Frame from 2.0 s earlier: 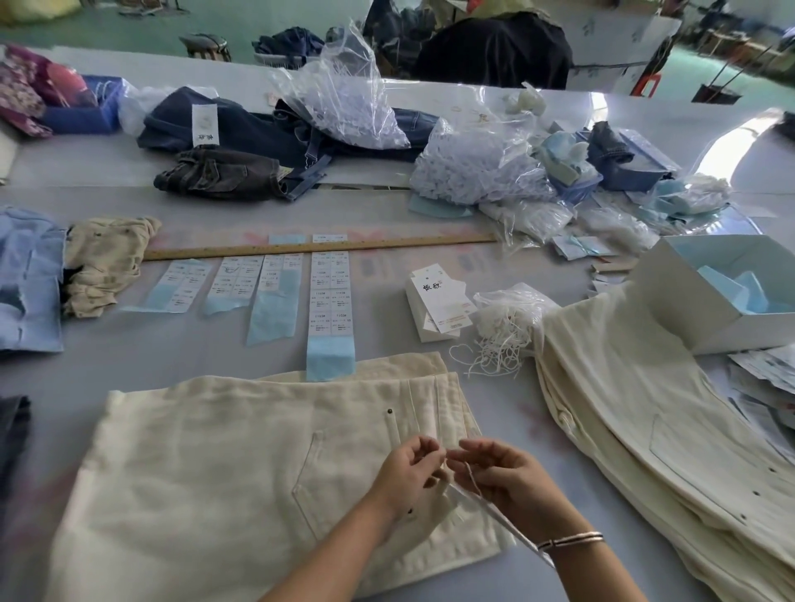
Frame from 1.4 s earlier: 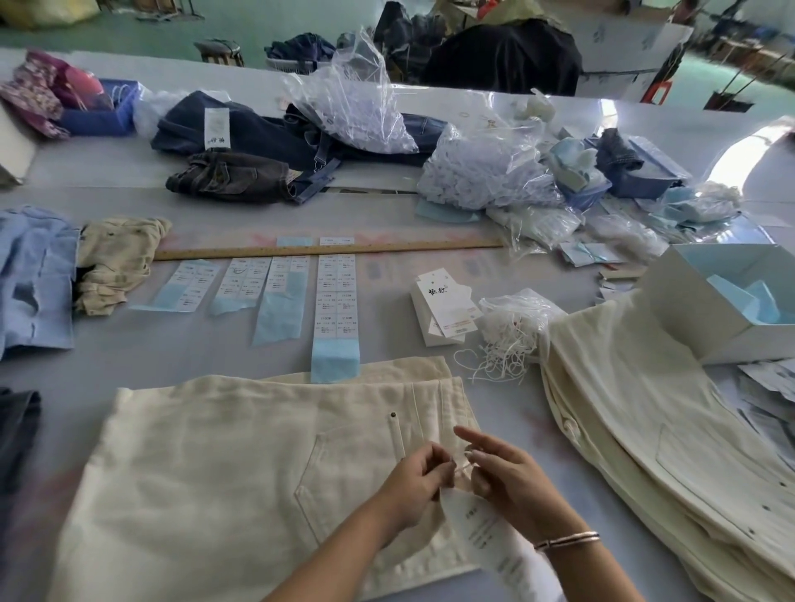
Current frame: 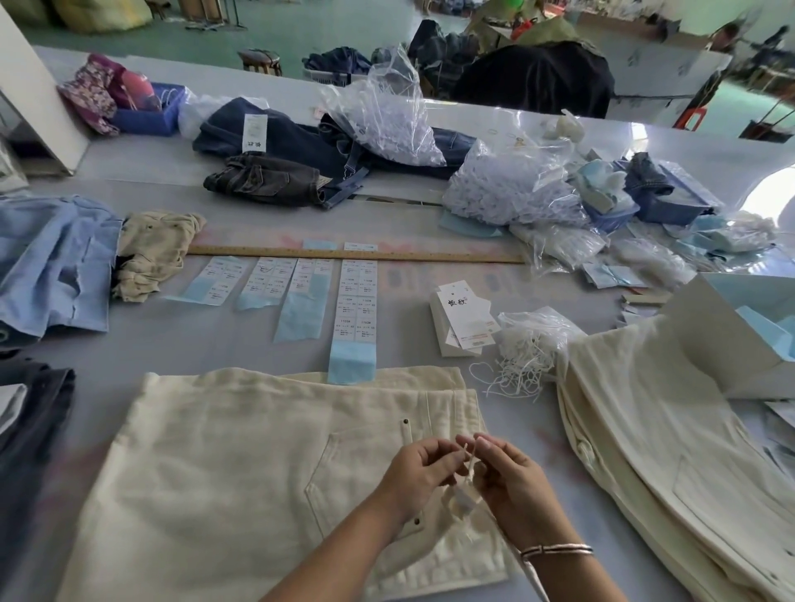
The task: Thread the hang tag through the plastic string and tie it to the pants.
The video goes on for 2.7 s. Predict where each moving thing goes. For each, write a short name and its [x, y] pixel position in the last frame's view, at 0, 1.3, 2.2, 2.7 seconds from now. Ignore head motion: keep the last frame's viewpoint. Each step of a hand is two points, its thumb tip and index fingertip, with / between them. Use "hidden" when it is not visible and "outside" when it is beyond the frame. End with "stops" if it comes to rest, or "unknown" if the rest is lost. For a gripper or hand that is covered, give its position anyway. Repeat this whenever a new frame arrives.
white hang tag: [532, 575] [525, 582] [525, 584] [502, 559]
left hand: [461, 454]/[469, 456] [465, 456]/[472, 460] [472, 455]/[477, 458] [249, 437]/[211, 418]
right hand: [472, 446]/[465, 443] [472, 451]/[456, 442] [472, 451]/[459, 452] [492, 446]/[483, 429]

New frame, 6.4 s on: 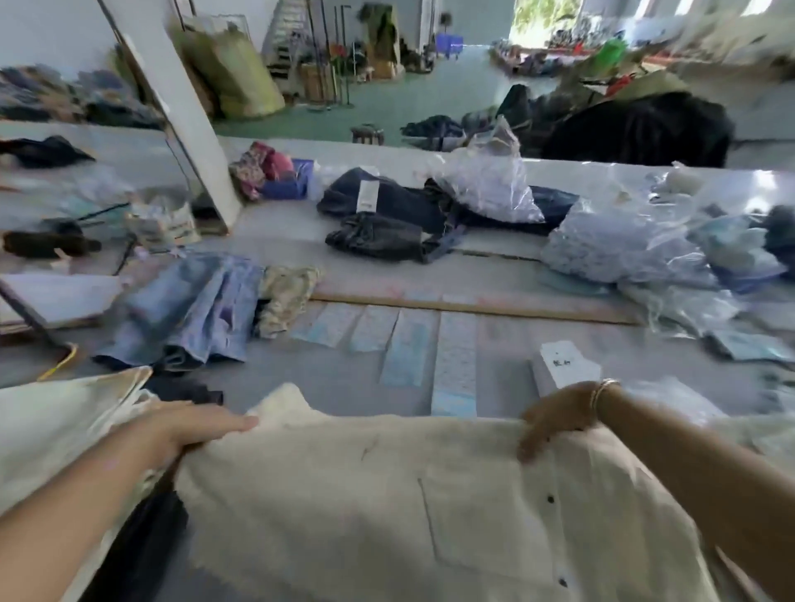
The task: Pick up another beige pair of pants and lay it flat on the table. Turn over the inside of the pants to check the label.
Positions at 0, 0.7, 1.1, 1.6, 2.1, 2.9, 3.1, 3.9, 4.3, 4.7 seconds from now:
beige pants: [435, 509] [400, 517] [367, 507] [362, 509] [362, 514] [351, 509] [351, 510] [350, 513] [350, 513] [362, 515]
left hand: [251, 426]/[241, 438] [398, 517]/[386, 490] [492, 503]/[478, 489] [419, 484]/[431, 465] [495, 517]/[468, 492] [408, 492]/[460, 490] [417, 510]/[468, 508] [419, 509]/[463, 513] [406, 500]/[429, 514] [432, 528]/[474, 560]
right hand: [523, 459]/[526, 454] [562, 556]/[579, 572] [460, 526]/[470, 521] [511, 523]/[499, 501] [488, 506]/[480, 504] [480, 499]/[462, 504] [479, 491]/[458, 501] [473, 480]/[455, 486] [470, 502]/[464, 492] [494, 500]/[486, 494]

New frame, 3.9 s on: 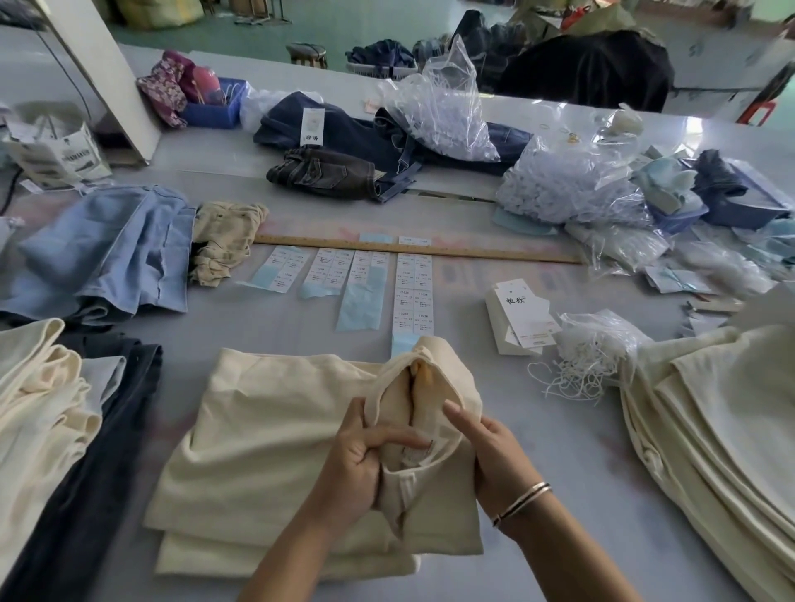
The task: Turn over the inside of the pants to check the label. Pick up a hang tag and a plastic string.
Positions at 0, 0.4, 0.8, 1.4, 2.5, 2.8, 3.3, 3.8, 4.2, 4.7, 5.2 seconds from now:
beige pants: [313, 453] [313, 453] [325, 454] [363, 454] [362, 409] stops
white hang tag: [525, 312] [525, 312] [525, 312] [525, 312] [526, 311] [530, 310] [525, 308] [529, 308] [397, 351] [352, 335] [364, 322]
left hand: [384, 442]/[427, 442] [369, 436]/[394, 446] [398, 458]/[439, 482] [450, 465]/[453, 411] [458, 478]/[440, 393] [445, 487]/[447, 389] [473, 437]/[456, 381] [521, 347]/[529, 330] [389, 331]/[397, 338] [355, 309]/[355, 311] [362, 348]/[363, 336]
right hand: [437, 410]/[418, 418] [435, 430]/[429, 423] [457, 427]/[449, 422] [562, 497]/[552, 485] [533, 351]/[526, 343] [530, 327]/[531, 337] [516, 334]/[532, 339] [559, 283]/[559, 290] [422, 348]/[420, 353] [369, 291]/[366, 276] [357, 285]/[356, 286]

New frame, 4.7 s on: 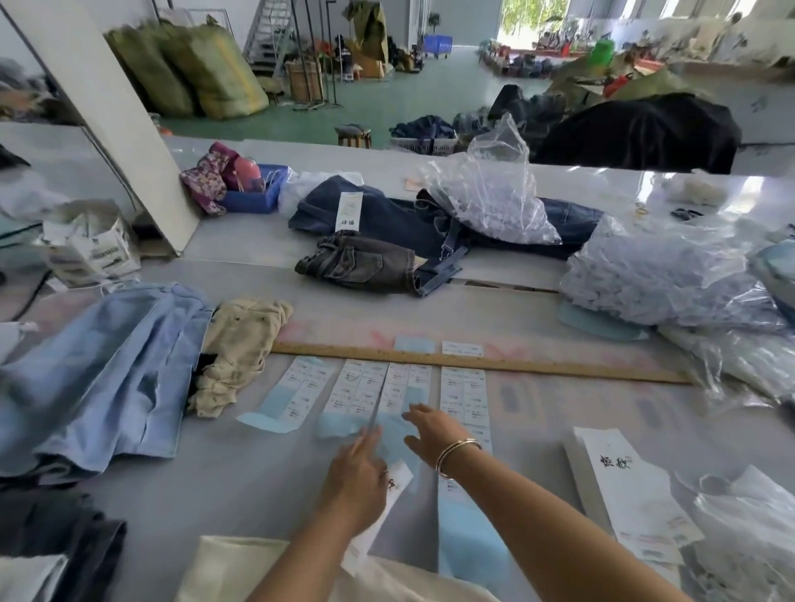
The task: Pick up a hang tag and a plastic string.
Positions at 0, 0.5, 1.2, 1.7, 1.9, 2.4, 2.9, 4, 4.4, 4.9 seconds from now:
white hang tag: [379, 511] [395, 490] stops
left hand: [386, 461]/[386, 458] [393, 524]/[394, 499] [386, 500]/[385, 494] [383, 491]/[390, 483] [383, 488]/[388, 477] [384, 486]/[389, 471] [386, 484]/[391, 465] stops
right hand: [405, 432]/[401, 406] [390, 416]/[389, 415] [385, 427]/[390, 420] [390, 418]/[391, 419] [394, 413]/[397, 417] [397, 424]/[393, 414] [397, 425]/[393, 421] [399, 423]/[400, 425] [399, 414]/[397, 421] [394, 426]/[395, 425]

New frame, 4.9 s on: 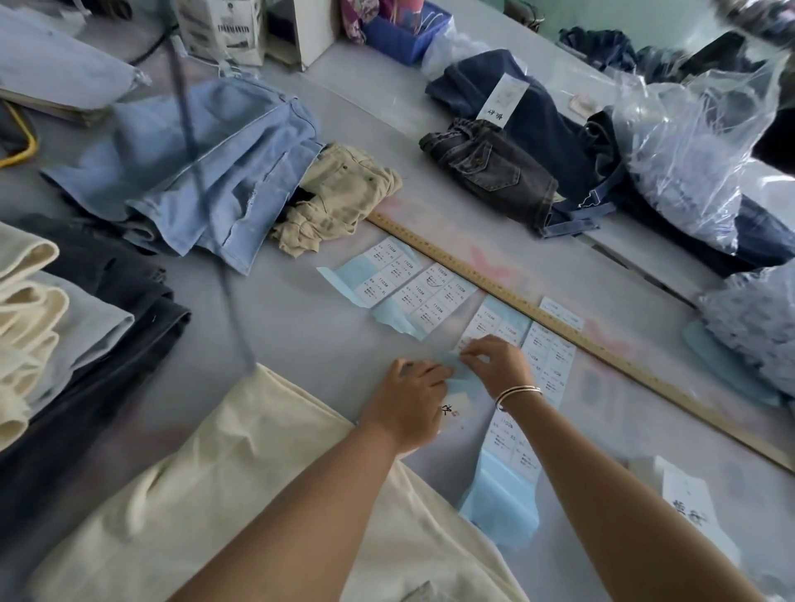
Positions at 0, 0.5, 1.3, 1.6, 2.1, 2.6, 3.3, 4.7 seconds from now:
white hang tag: [448, 413] [449, 416] [450, 417] [451, 417] [453, 417] [452, 417] [453, 416] [429, 586]
small white sticker: hidden hidden hidden hidden hidden hidden [468, 357] [548, 598]
left hand: [440, 406]/[448, 389] [442, 408]/[445, 395] [441, 410]/[445, 396] [436, 415]/[443, 399] [438, 415]/[443, 400] [442, 405]/[452, 388] [438, 413]/[445, 397] [427, 518]/[433, 481]
right hand: [463, 355]/[463, 354] [466, 367]/[462, 351] [465, 358]/[468, 360] [465, 361]/[467, 364] [473, 354]/[466, 349] [462, 361]/[464, 361] [469, 357]/[474, 362] outside

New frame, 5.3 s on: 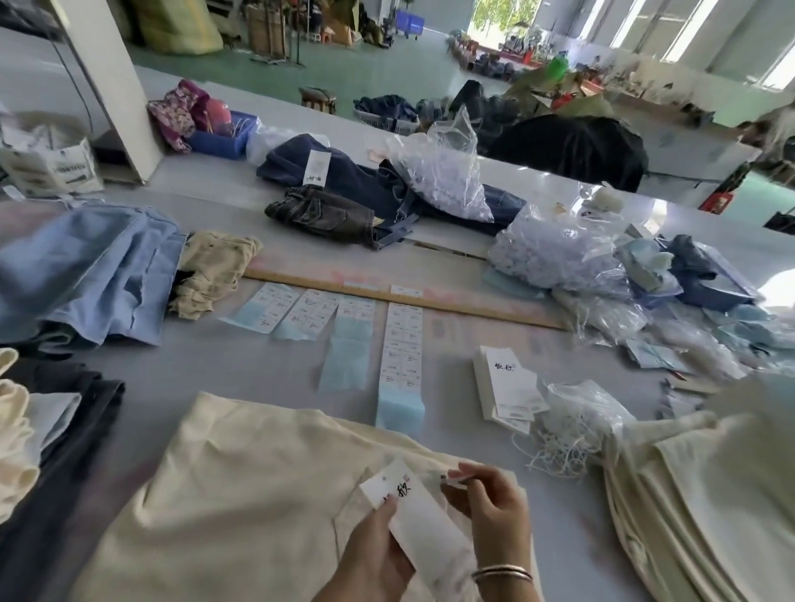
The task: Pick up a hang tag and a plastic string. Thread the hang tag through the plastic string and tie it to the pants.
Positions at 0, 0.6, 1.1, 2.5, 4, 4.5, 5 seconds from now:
white hang tag: [420, 528] [418, 535] [442, 544] [507, 499] [490, 520] [492, 525] [508, 548]
white plastic string: hidden hidden hidden [547, 439] [503, 521] [507, 525] [537, 504]
small white sticker: [455, 480] [428, 525] [447, 541] [509, 519] hidden hidden [490, 568]
left hand: [399, 497]/[421, 495] [401, 500]/[429, 508] [438, 529]/[460, 528] [503, 492]/[530, 492] [511, 528]/[507, 529] [509, 544]/[520, 527] [523, 563]/[527, 483]
right hand: [468, 487]/[454, 481] [451, 532]/[436, 527] [468, 580]/[453, 590] [541, 449]/[543, 461] [497, 513]/[506, 525] [514, 542]/[507, 532] [535, 514]/[526, 512]

